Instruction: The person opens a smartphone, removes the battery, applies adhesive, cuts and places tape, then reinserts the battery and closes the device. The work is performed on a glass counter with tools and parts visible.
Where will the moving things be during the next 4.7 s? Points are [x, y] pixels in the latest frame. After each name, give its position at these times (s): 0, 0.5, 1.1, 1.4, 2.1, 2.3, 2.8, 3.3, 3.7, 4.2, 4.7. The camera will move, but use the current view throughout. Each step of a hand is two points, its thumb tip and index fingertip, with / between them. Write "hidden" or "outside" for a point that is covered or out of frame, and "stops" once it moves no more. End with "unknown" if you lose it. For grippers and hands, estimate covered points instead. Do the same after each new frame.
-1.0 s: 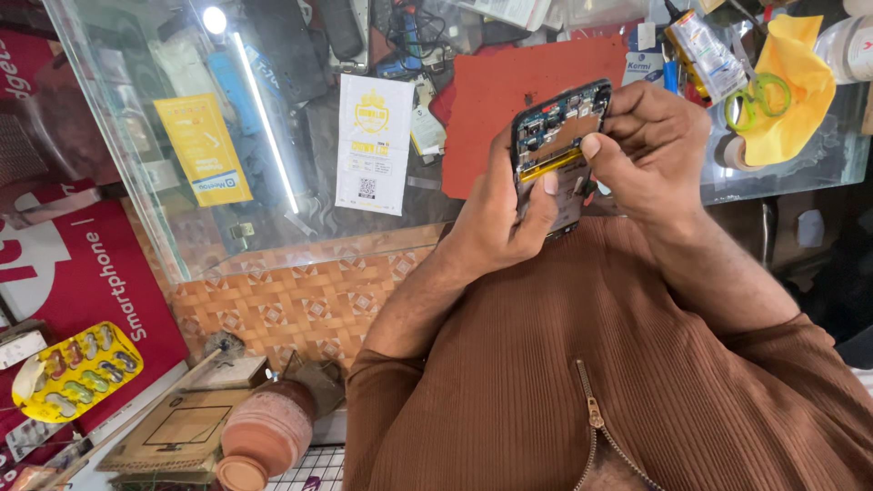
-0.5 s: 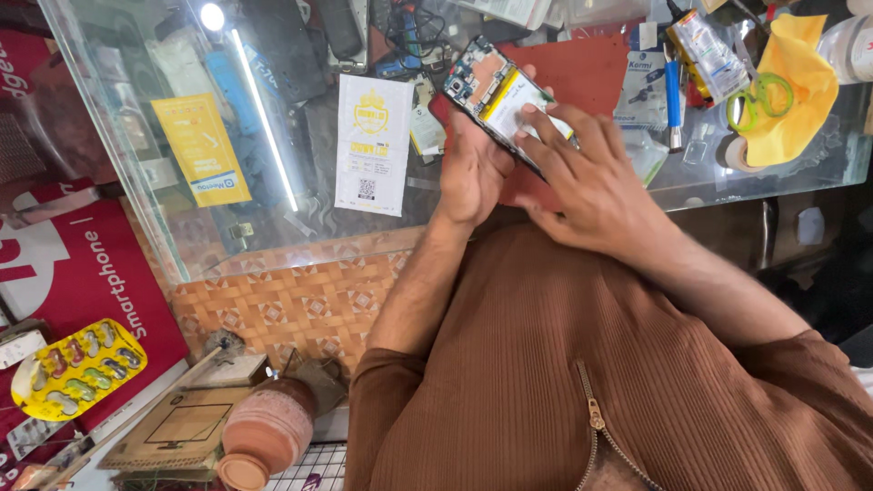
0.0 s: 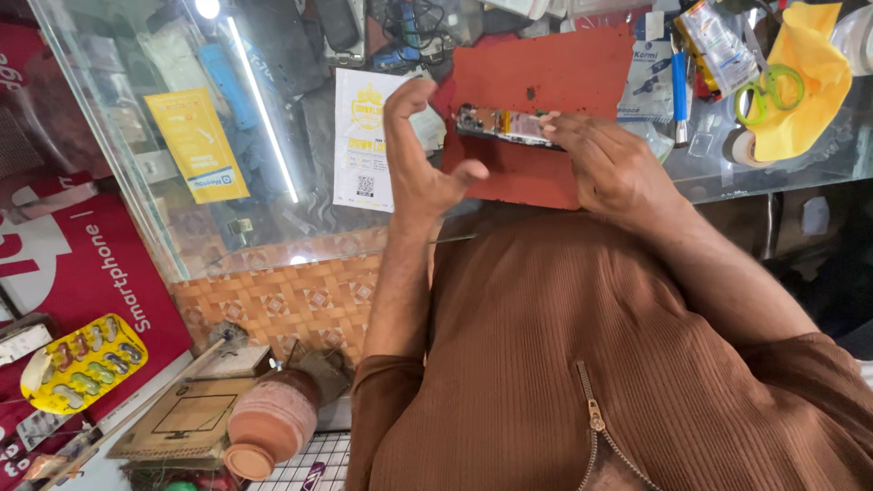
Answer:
opened smartphone with exposed battery: [521, 127] [518, 161] [524, 163] [536, 150] [543, 137] stops
left hand: [480, 166]/[432, 96] [509, 187]/[495, 165] [500, 191]/[500, 172] [527, 167]/[521, 147] [548, 147]/[536, 127] [550, 148]/[537, 128] [550, 151]/[537, 131] [550, 153]/[537, 131] [550, 158]/[540, 136] [551, 156]/[541, 134] [550, 149]/[538, 129]
right hand: [584, 151]/[554, 129] [574, 165]/[548, 157] [567, 163]/[547, 156] [568, 168]/[559, 149] [571, 138]/[571, 130] [572, 139]/[571, 133] [573, 141]/[572, 134] [570, 142]/[569, 136] [573, 146]/[570, 138] [572, 146]/[573, 140] [572, 140]/[571, 132]

